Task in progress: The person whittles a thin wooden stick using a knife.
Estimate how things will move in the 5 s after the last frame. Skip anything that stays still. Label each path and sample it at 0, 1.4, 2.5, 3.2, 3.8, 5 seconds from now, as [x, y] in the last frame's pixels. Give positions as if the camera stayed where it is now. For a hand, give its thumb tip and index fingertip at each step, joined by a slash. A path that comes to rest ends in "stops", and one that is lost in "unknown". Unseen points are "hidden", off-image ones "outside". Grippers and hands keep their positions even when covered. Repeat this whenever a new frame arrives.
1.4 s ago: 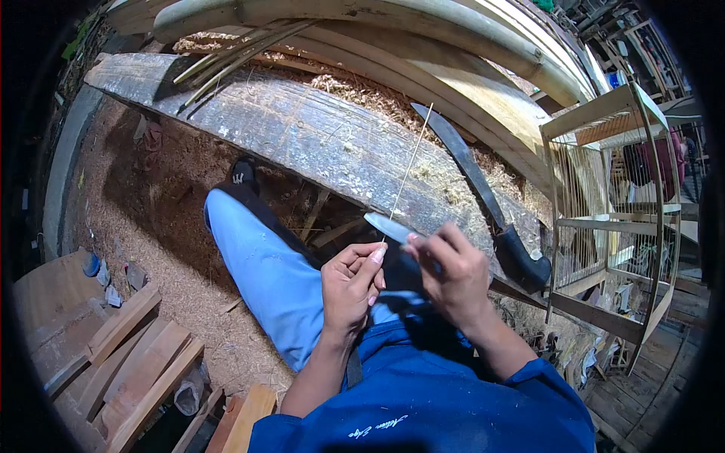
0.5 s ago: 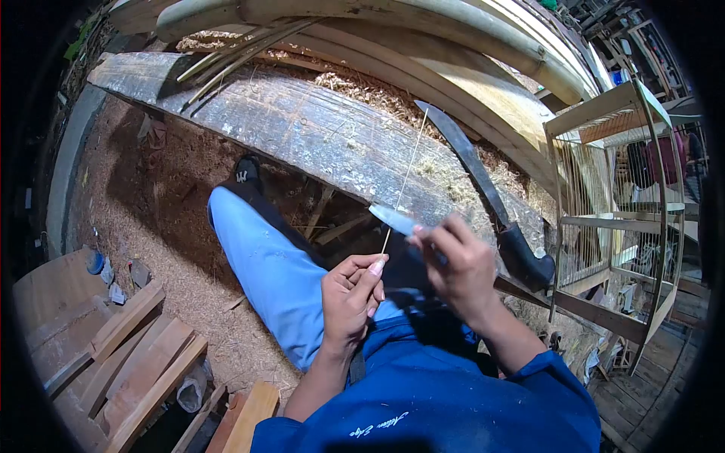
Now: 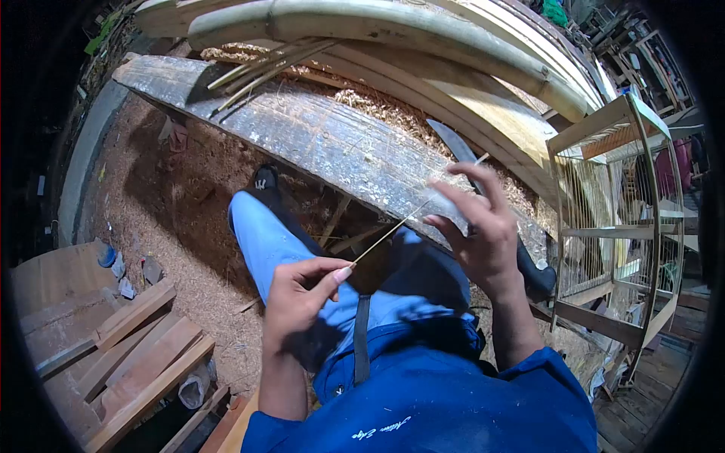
thin wooden stick: [417, 210] [478, 145] [379, 176] [287, 250] [293, 251] [304, 295]
small carving knife: [455, 213] [500, 179] [407, 202] [314, 299] [309, 289] [304, 282]
left hand: [346, 272]/[349, 266] [304, 217]/[314, 207] [337, 281]/[342, 276] [302, 316]/[309, 315] [303, 313]/[313, 312] [312, 355]/[321, 353]
right hand: [443, 213]/[444, 188] [465, 170]/[454, 163] [366, 204]/[365, 198] [327, 306]/[309, 289] [321, 297]/[316, 288] [314, 288]/[316, 280]

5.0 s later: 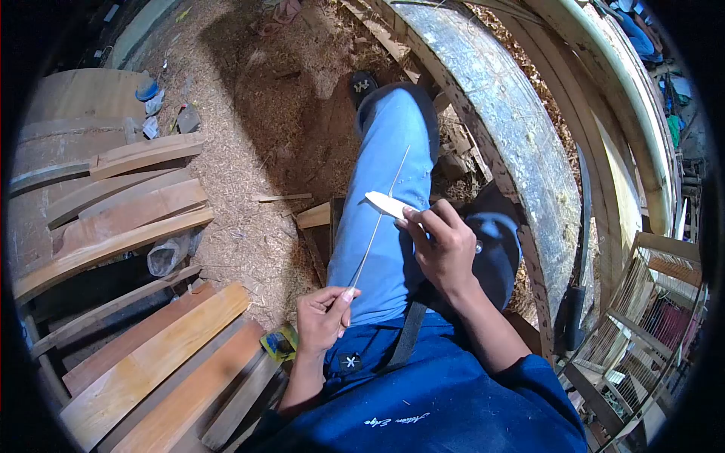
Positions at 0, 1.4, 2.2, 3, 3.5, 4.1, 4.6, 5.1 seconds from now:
thin wooden stick: [378, 223] [377, 232] [397, 190] [397, 177] [368, 240] [408, 159] [402, 168] [369, 243]
small carving knife: [400, 211] [402, 229] [400, 219] [403, 194] [414, 182] [394, 204] [394, 211] [404, 178]
left hand: [350, 292]/[358, 294] [347, 307]/[349, 303] [370, 267]/[372, 265] [368, 257]/[370, 256] [338, 304]/[339, 303] [385, 224]/[386, 226] [376, 239]/[376, 235] [343, 304]/[342, 301]
right hand: [406, 224]/[414, 216] [404, 243]/[415, 239] [412, 233]/[417, 223] [411, 208]/[418, 202] [420, 195]/[428, 189] [404, 218]/[412, 213] [405, 224]/[413, 218] [411, 188]/[424, 189]

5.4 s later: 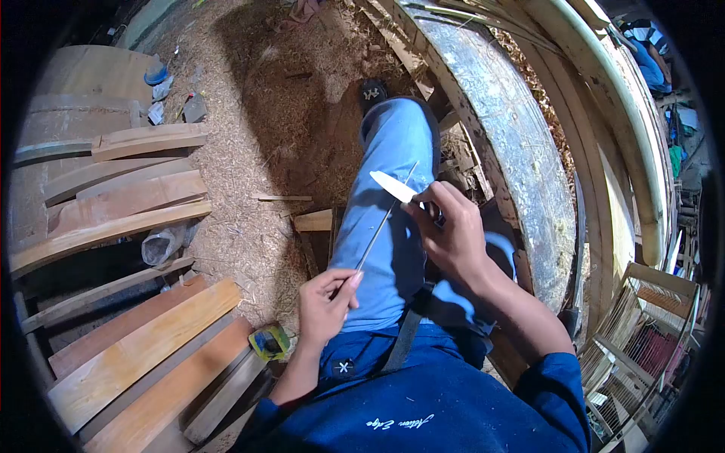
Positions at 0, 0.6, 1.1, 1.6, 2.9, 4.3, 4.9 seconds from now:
thin wooden stick: [383, 221] [403, 181] [371, 241] [407, 190] [389, 201] [388, 206] [370, 246]
small carving knife: [406, 195] [391, 229] [401, 207] [388, 229] [389, 225] [389, 231] [394, 229]
left hand: [358, 278]/[360, 276] [374, 246]/[377, 243] [343, 302]/[345, 298] [376, 245]/[378, 244] [375, 237]/[379, 246] [376, 237]/[383, 242] [355, 287]/[361, 286]
right hand: [414, 208]/[425, 205] [402, 247]/[410, 239] [407, 217]/[423, 221] [396, 240]/[412, 239] [394, 238]/[411, 236] [396, 244]/[410, 241] [401, 241]/[412, 238]

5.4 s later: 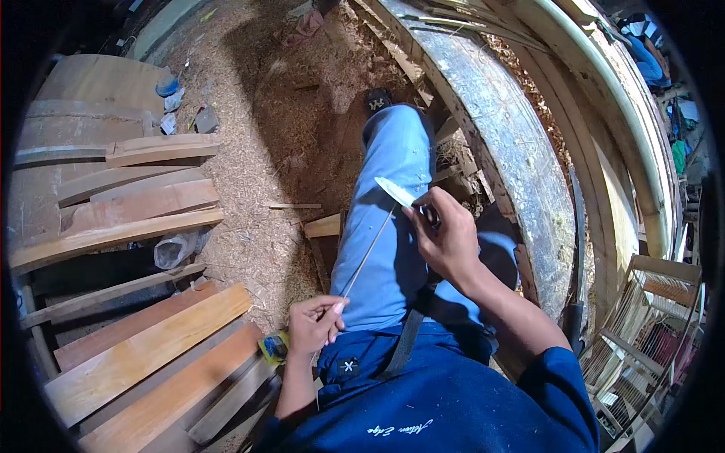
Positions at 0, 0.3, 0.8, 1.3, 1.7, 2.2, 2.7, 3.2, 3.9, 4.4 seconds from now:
thin wooden stick: [357, 273] [386, 215] [378, 236] [357, 275] [369, 226] [374, 214] [377, 211] [364, 233] [368, 208] [370, 209]
small carving knife: [407, 200] [391, 231] [394, 227] [404, 206] [416, 184] [378, 222] [367, 233] [369, 221] [364, 230] [366, 231]
left hand: [341, 305]/[346, 302] [378, 246]/[381, 247] [369, 263]/[373, 261] [336, 315]/[341, 313] [366, 245]/[373, 242] [363, 248]/[371, 242] [365, 236]/[372, 247] [352, 259]/[363, 262] [358, 241]/[362, 242] [357, 245]/[361, 249]
right hand: [412, 210]/[424, 210] [400, 245]/[411, 241] [400, 238]/[412, 238] [409, 219]/[420, 216] [424, 199]/[417, 191] [403, 248]/[388, 221] [399, 256]/[376, 233] [397, 240]/[378, 220] [395, 251]/[374, 233] [397, 250]/[373, 232]

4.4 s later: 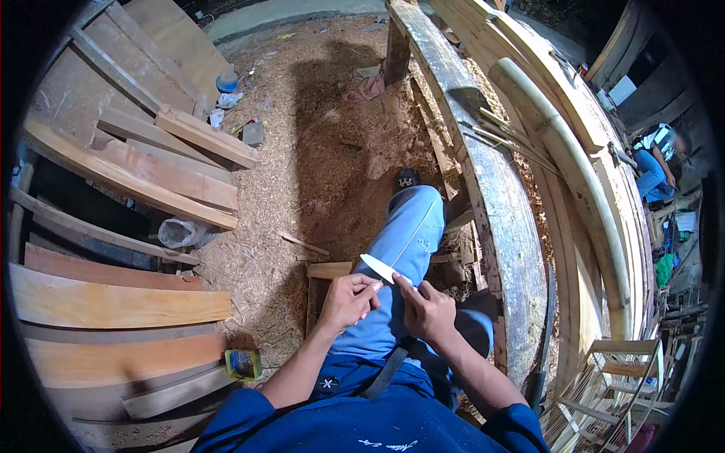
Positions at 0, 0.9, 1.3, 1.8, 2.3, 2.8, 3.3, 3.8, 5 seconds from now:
thin wooden stick: [397, 260] [402, 262] [394, 269] [360, 308] [406, 257] [365, 303] [394, 267] [384, 285] [389, 276]
small carving knife: [390, 275] [389, 274] [395, 272] [409, 258] [397, 270] [408, 260] [387, 281] [397, 270] [402, 264]
left hand: [378, 285]/[379, 290] [385, 281]/[383, 292] [376, 292]/[376, 298] [333, 335]/[335, 338] [387, 281]/[385, 290] [344, 329]/[345, 333] [382, 288]/[381, 292] [364, 313]/[365, 318] [374, 300]/[372, 301]
right hand: [408, 297]/[397, 277] [408, 298]/[398, 277] [412, 291]/[402, 272] [424, 281]/[417, 261] [416, 294]/[405, 272] [424, 283]/[417, 262] [406, 304]/[395, 281] [415, 292]/[404, 271] [417, 288]/[410, 265]

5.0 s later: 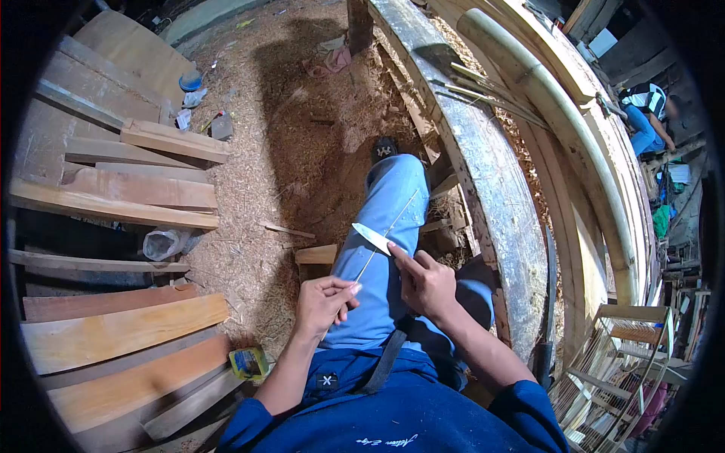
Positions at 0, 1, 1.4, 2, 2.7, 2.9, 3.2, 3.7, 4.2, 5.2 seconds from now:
thin wooden stick: [370, 259] [383, 241] [374, 259] [335, 282] [385, 236] [373, 256] [350, 286] [376, 246] [358, 268] [381, 238]
small carving knife: [383, 245] [371, 260] [385, 246] [397, 234] [368, 263] [379, 250] [396, 232] [375, 256] [390, 232] [375, 256]
left hand: [358, 288]/[357, 288] [372, 267]/[370, 268] [356, 298]/[353, 298] [315, 325]/[316, 326] [361, 273]/[365, 278] [354, 288]/[355, 291] [325, 324]/[329, 325] [356, 284]/[359, 289] [334, 303]/[340, 308] [358, 277]/[362, 287]
right hand: [403, 268]/[391, 245] [397, 286]/[380, 260] [405, 269]/[394, 246] [414, 259]/[403, 233] [394, 286]/[378, 261] [402, 274]/[388, 250] [414, 255]/[404, 233] [397, 280]/[383, 262] [406, 260]/[401, 236] [401, 282]/[384, 256]

